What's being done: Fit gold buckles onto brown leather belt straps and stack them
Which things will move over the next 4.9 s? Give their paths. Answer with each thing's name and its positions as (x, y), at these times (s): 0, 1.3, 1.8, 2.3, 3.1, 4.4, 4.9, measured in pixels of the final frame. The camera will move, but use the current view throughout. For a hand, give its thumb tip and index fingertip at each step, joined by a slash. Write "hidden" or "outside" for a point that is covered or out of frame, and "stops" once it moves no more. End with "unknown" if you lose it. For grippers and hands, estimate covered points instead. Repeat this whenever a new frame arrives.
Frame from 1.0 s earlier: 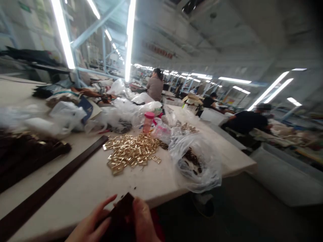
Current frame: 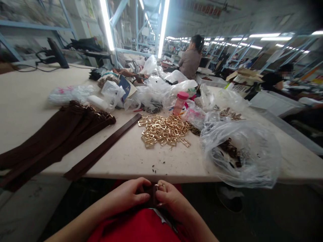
brown leather strap with gold buckle: (151, 196) (137, 209) (135, 209) (129, 179) (45, 131) hidden hidden
brown leather belt strap: (106, 146) (106, 146) (106, 146) (106, 146) (106, 146) hidden (154, 183)
small brown leather keeper loop: hidden hidden hidden hidden hidden (222, 149) (207, 151)
left hand: (148, 197)/(151, 188) (148, 196)/(149, 194) (150, 194)/(150, 194) (121, 187)/(127, 178) (92, 123)/(91, 120) unknown
right hand: (155, 197)/(161, 193) (157, 179)/(154, 181) (158, 183)/(151, 187) (151, 159)/(145, 157) (146, 160)/(144, 157) (221, 150)/(223, 153) (207, 151)/(204, 155)

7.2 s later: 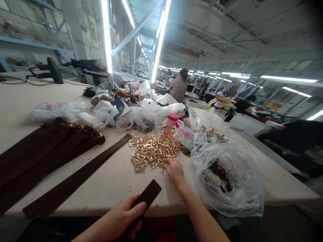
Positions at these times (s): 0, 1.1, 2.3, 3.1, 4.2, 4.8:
brown leather belt strap: (136, 210) (132, 201) (129, 226) (128, 226) (120, 238) outside
gold buckle: (165, 165) (147, 194) (149, 205) (137, 213) (127, 225) (129, 223)
left hand: (147, 201)/(146, 206) (144, 200)/(144, 196) (141, 222)/(143, 227) (145, 216)/(144, 227) (135, 235)/(136, 236) (136, 224)/(135, 235)
right hand: (166, 165)/(166, 165) (146, 195)/(145, 187) (149, 195)/(142, 193) (150, 202)/(144, 214) (133, 228)/(130, 219) (136, 231)/(133, 220)

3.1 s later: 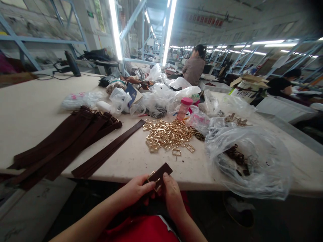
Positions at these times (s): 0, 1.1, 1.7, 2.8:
brown leather belt strap: (146, 188) (140, 195) (140, 200) (142, 203)
gold buckle: (153, 180) (145, 187) (147, 186) (149, 191)
left hand: (160, 182)/(159, 191) (152, 194)/(153, 195) (153, 187)/(152, 195) (156, 196)/(153, 201)
right hand: (164, 173)/(159, 182) (150, 190)/(147, 184) (153, 192)/(150, 185) (155, 186)/(155, 183)

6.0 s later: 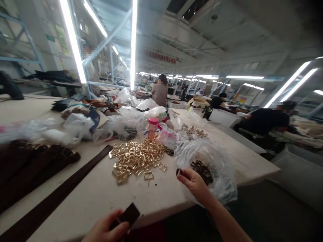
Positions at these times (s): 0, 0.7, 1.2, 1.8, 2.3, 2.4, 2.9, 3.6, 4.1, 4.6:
brown leather belt strap: (122, 222) outside outside outside outside outside outside outside outside outside
gold buckle: (121, 224) (116, 239) (108, 241) outside (126, 236) (129, 234) (132, 231) (127, 240) (133, 236) (133, 241)
small brown leather keeper loop: (179, 172) (121, 221) (119, 229) hidden hidden hidden hidden hidden hidden hidden
left hand: (132, 221)/(129, 224) outside outside/(117, 212) outside/(115, 215) outside outside outside outside outside/(126, 233) outside
right hand: (177, 174)/(179, 180) (124, 218)/(121, 219) (129, 213)/(121, 223) outside outside outside (122, 241)/(131, 236) outside/(124, 227) outside/(123, 239) outside

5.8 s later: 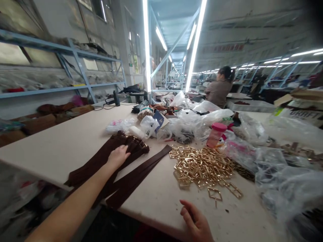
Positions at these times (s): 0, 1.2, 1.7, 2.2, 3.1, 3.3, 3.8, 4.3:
brown leather belt strap: (139, 173) (180, 205) (186, 216) (193, 232) (187, 228) (189, 226) (193, 232) (192, 235)
small brown leather keeper loop: hidden hidden outside (294, 206) (219, 213) (219, 213) (229, 223) (226, 225)
left hand: (129, 153)/(129, 147) (198, 221)/(188, 205) unknown
right hand: (183, 211)/(180, 203) (303, 214)/(289, 201) outside (316, 210)/(299, 212) (222, 219)/(212, 207) (222, 219)/(215, 208) (236, 228)/(230, 222) (226, 229)/(221, 229)

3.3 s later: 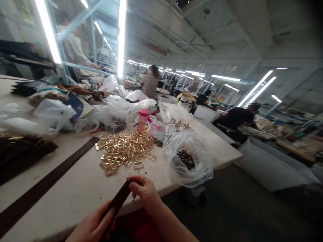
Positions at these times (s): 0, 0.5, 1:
small brown leather keeper loop: (129, 182) (134, 184) (133, 187)
left hand: (119, 209)/(119, 212) (124, 209)/(124, 210) (124, 218)/(123, 199)
right hand: (129, 186)/(128, 180) (137, 185)/(137, 183) (130, 191)/(131, 192)

